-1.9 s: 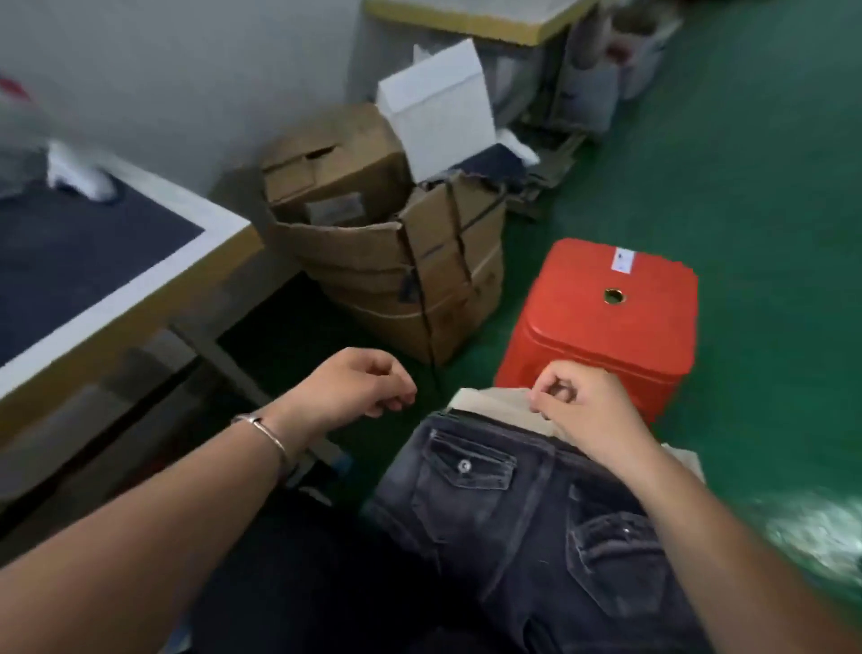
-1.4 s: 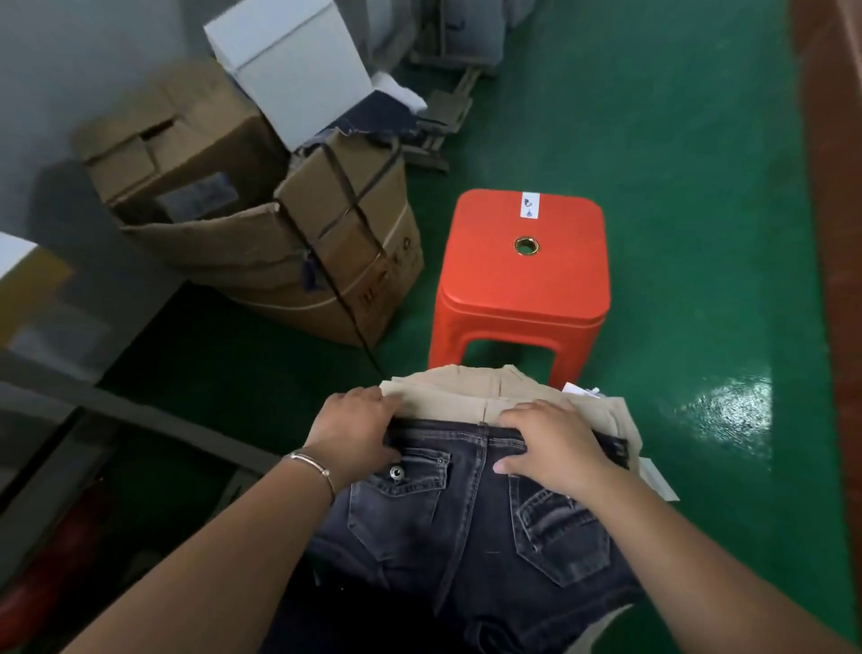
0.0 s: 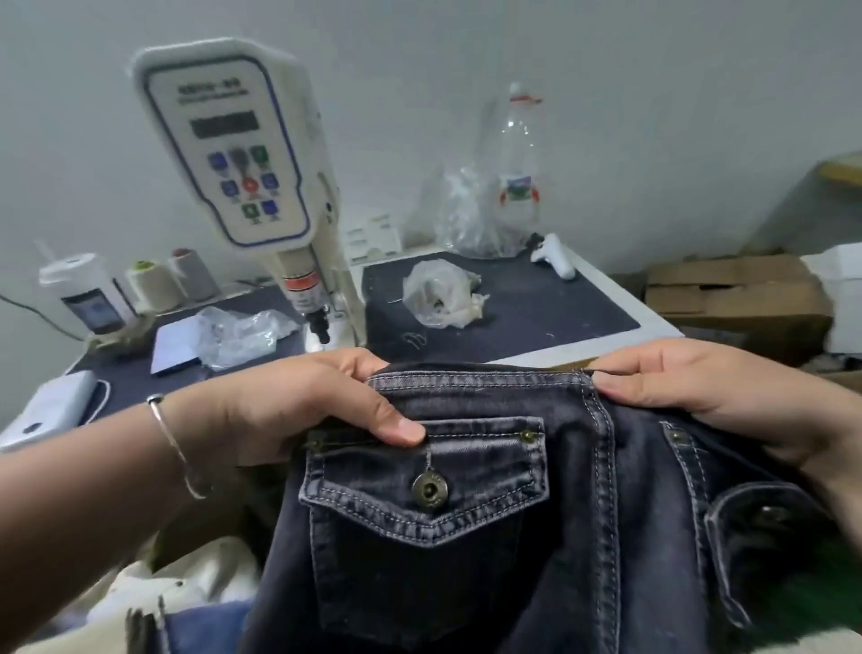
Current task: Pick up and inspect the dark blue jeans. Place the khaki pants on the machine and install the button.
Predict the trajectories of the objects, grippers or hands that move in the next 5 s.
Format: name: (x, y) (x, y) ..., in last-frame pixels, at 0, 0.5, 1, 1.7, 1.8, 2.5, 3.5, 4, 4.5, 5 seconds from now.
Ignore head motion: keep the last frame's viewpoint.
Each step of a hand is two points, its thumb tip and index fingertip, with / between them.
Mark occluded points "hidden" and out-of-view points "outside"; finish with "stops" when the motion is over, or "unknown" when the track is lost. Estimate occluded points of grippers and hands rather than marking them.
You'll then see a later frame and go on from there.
dark blue denim jeans: (539, 519) (160, 546) outside outside outside hidden hidden hidden hidden hidden
khaki shorts with riveted pockets: outside outside outside outside outside outside outside (714, 428) (316, 441) (247, 442)
right hand: (593, 391)/(561, 416) (222, 353)/(219, 358) outside outside outside outside outside outside/(843, 408) (364, 371)/(424, 359) (404, 356)/(413, 361)

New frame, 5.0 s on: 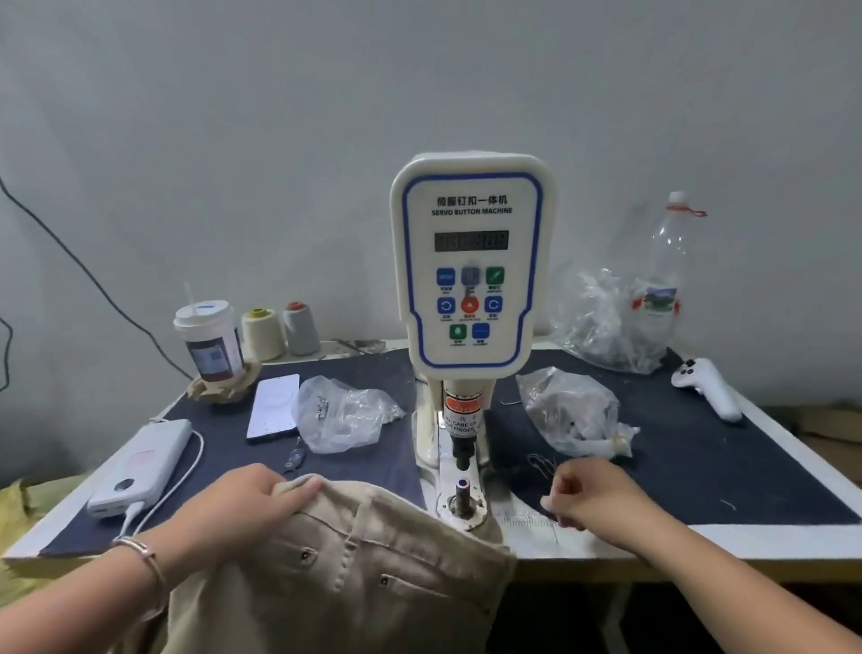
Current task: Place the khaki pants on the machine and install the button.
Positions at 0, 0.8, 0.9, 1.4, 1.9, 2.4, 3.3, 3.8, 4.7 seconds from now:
khaki shorts with riveted pockets: (343, 580) (381, 547) (375, 553) (369, 565) (370, 561) (372, 564) (374, 566) (374, 564) (367, 569)
left hand: (324, 469)/(261, 510) (335, 454)/(321, 484) (335, 455)/(316, 490) stops
right hand: (539, 497)/(555, 512) (571, 432)/(570, 439) (573, 433)/(572, 438) (577, 429)/(573, 431) (580, 432)/(571, 439) (575, 434)/(576, 432) (460, 479)/(470, 479) (459, 470)/(467, 476) (472, 471)/(457, 473)

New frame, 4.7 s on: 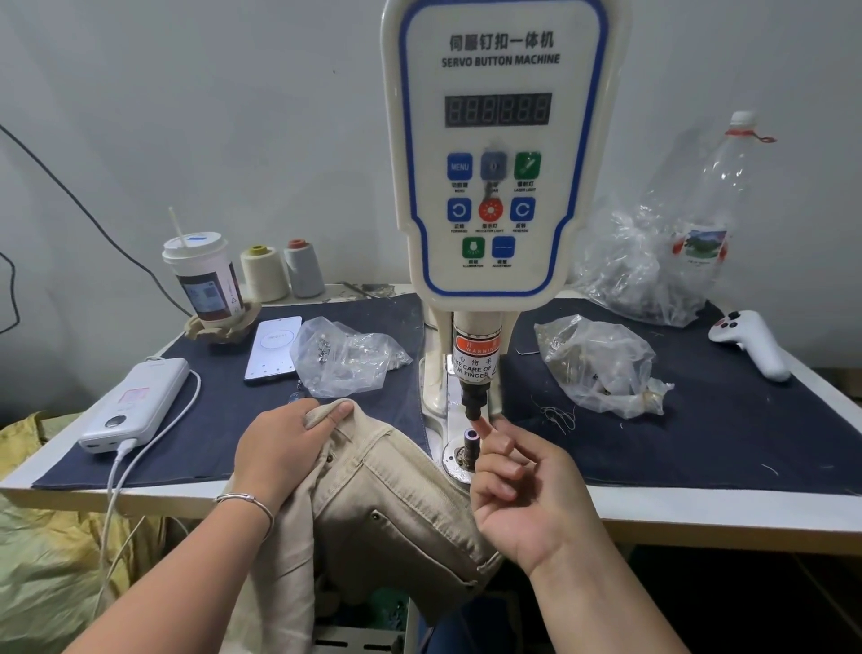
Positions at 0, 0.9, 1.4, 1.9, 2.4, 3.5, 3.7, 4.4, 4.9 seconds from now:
khaki shorts with riveted pockets: (370, 515) (333, 502) (326, 501) (322, 503) (334, 511) (396, 511) (392, 513) (389, 516) (384, 514)
small metal rivet tack: hidden hidden hidden hidden (327, 364) hidden hidden hidden (481, 421)
left hand: (344, 398)/(317, 434) (321, 405)/(285, 436) (321, 406)/(285, 437) (322, 405)/(284, 437) (323, 408)/(285, 438) (365, 396)/(332, 438) stops
right hand: (487, 421)/(470, 422) (330, 356)/(337, 337) (337, 359)/(345, 334) (342, 352)/(347, 330) (331, 361)/(329, 365) (583, 416)/(571, 408) (584, 424)/(577, 423) (585, 418)/(585, 423) (482, 427)/(485, 425)

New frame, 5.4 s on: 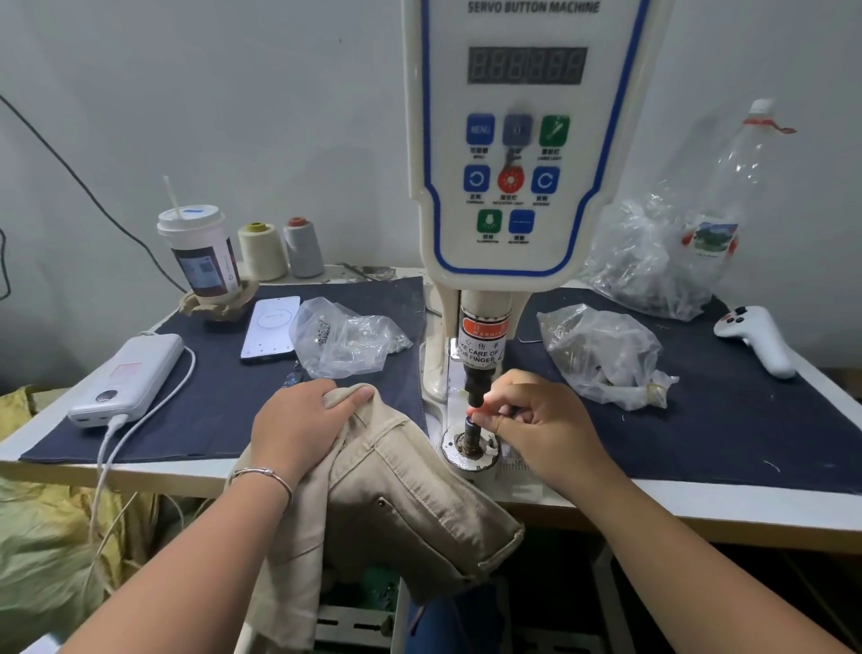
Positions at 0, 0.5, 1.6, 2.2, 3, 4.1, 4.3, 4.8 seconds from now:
khaki shorts with riveted pockets: (384, 499) (376, 504) outside outside (492, 570) (479, 536) stops
left hand: (365, 378)/(328, 417) (366, 379)/(328, 419) (520, 489)/(502, 485) (560, 647)/(511, 607) (428, 443)/(410, 462) (430, 430)/(426, 443) stops
right hand: (469, 417)/(479, 413) (487, 419)/(487, 417) (541, 600)/(566, 612) (542, 567)/(530, 573) (515, 440)/(514, 420) (520, 426)/(528, 408) stops

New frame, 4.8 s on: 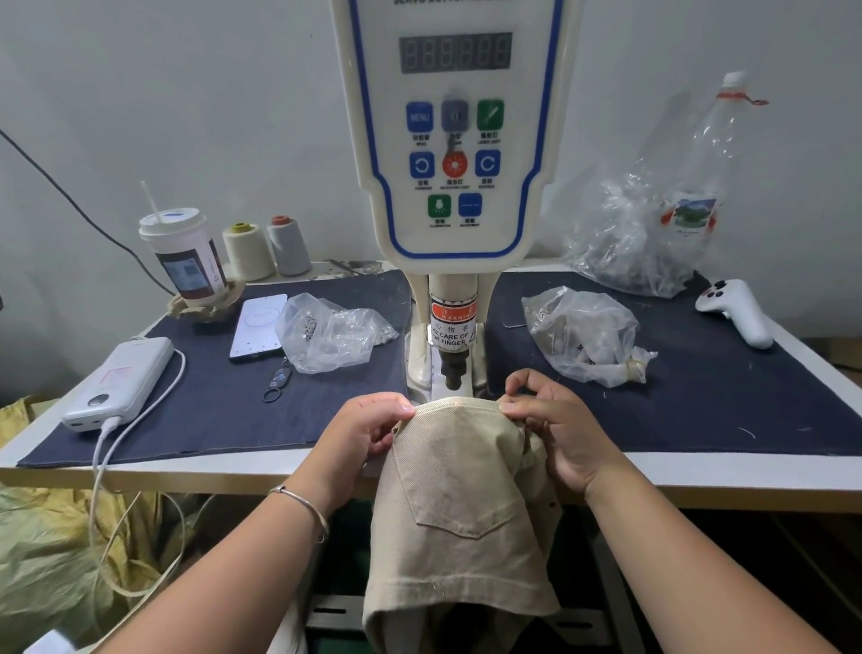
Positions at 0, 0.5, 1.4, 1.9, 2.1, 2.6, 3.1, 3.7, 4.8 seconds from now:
khaki shorts with riveted pockets: (461, 512) (460, 516) outside outside outside outside (405, 618) (327, 479) (329, 491)
left hand: (414, 415)/(409, 431) (412, 415)/(407, 429) (434, 443)/(439, 485) outside (484, 616)/(496, 584) (392, 522)/(393, 487) (336, 512)/(336, 491) (364, 360)/(360, 382) (352, 361)/(342, 389)
right hand: (500, 409)/(507, 391) (500, 409)/(507, 391) (501, 491)/(515, 460) outside (596, 545)/(564, 499) (491, 622)/(455, 571) (529, 397)/(534, 398) (588, 356)/(579, 352) (563, 345)/(560, 345)

